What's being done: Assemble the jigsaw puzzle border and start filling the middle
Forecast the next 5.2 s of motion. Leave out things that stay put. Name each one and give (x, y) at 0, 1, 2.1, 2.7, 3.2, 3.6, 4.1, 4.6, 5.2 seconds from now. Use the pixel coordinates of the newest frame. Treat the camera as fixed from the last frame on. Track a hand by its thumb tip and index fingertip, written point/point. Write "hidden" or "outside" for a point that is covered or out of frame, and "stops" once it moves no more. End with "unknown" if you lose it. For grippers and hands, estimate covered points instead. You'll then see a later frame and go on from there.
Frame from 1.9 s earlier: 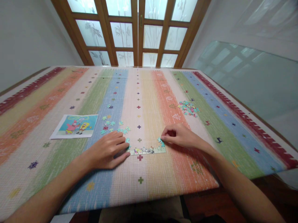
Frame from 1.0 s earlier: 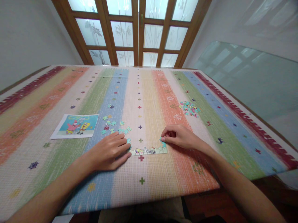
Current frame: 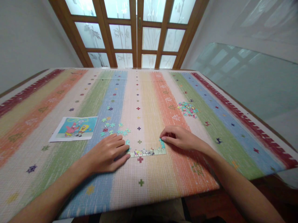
turquoise jigsaw edge piece: hidden (105, 142) (106, 142) (107, 141) (117, 141) (144, 157) (150, 149) (160, 129) (159, 133)
left hand: (129, 154)/(128, 153) (101, 129)/(101, 131) (104, 145)/(105, 142) (106, 143)/(104, 143) (116, 142)/(113, 144) (141, 158)/(141, 160) (140, 157)/(139, 155) (126, 146)/(128, 142) (127, 145)/(125, 146)
right hand: (163, 139)/(162, 141) (163, 141)/(163, 142) (165, 139)/(162, 141) (162, 137)/(162, 139) (159, 135)/(160, 137) (150, 156)/(150, 157) (152, 150)/(145, 149) (160, 130)/(158, 127) (160, 134)/(159, 134)

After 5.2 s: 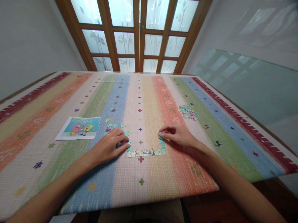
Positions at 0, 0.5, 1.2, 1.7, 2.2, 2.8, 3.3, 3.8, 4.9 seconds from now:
left hand: (129, 145)/(127, 146) (129, 145)/(127, 144) (129, 145)/(127, 145) (129, 145)/(129, 145) (131, 151)/(127, 150) (130, 151)/(127, 156) (130, 153)/(129, 152) (110, 129)/(115, 123) (106, 126)/(107, 117)
right hand: (160, 136)/(159, 135) (161, 136)/(159, 136) (162, 136)/(163, 137) (164, 139)/(164, 139) (162, 141)/(163, 139) (163, 144)/(162, 139) (162, 144)/(160, 137) (162, 141)/(160, 137) (163, 134)/(162, 137)

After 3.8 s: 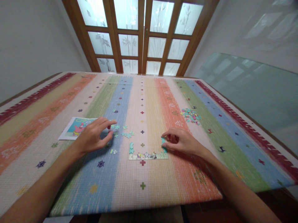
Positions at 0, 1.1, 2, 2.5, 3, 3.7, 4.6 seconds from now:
turquoise jigsaw edge piece: (129, 136) (129, 136) (129, 136) (129, 136) (129, 136) (128, 136) (145, 155)
left hand: (113, 131)/(118, 125) (109, 127)/(110, 118) (111, 135)/(115, 130) (122, 137)/(124, 132) (128, 138)/(128, 136) (127, 137)/(126, 137) (146, 156)/(142, 155)
right hand: (164, 144)/(162, 140) (166, 137)/(164, 140) (166, 139)/(164, 140) (165, 139)/(163, 141) (168, 139)/(163, 140) (167, 135)/(165, 137) (146, 157)/(149, 160)

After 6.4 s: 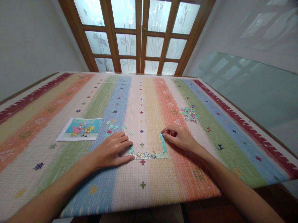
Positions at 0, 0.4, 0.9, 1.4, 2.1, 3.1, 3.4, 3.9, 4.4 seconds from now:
left hand: (133, 156)/(132, 149) (133, 156)/(132, 149) (133, 160)/(131, 147) (133, 158)/(130, 147) (130, 149)/(128, 149) stops
right hand: (164, 135)/(162, 136) (163, 147)/(161, 137) (166, 158)/(157, 132) (165, 154)/(156, 133) (164, 148)/(157, 134) (166, 138)/(159, 132) (168, 137)/(160, 132) (169, 132)/(163, 130) (169, 133)/(163, 131)

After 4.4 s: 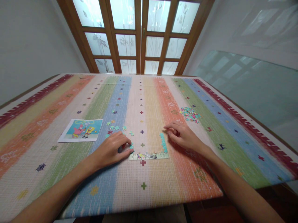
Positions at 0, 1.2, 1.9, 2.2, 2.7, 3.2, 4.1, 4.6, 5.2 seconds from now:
pale green jigsaw piece: hidden hidden hidden hidden hidden (113, 152) (113, 147) (110, 145) (108, 145)
left hand: (132, 149)/(129, 148) (131, 152)/(130, 153) (133, 160)/(127, 158) (133, 160)/(129, 156) (135, 162)/(130, 156) (113, 131)/(114, 135) (113, 148)/(110, 150) (106, 143)/(110, 145) (106, 125)/(113, 123)

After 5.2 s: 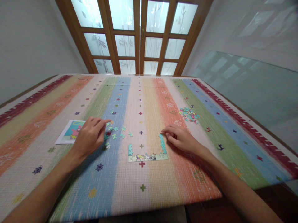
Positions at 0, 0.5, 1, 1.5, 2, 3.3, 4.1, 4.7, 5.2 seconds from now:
turquoise jigsaw piece: (108, 125) (108, 125) (106, 124) (105, 133) (108, 136) (132, 141) stops
left hand: (104, 126)/(112, 124) (97, 125)/(105, 121) (102, 127)/(107, 123) (104, 134)/(103, 134) (108, 138)/(107, 136) (130, 140)/(134, 142) (130, 142)/(131, 143) stops

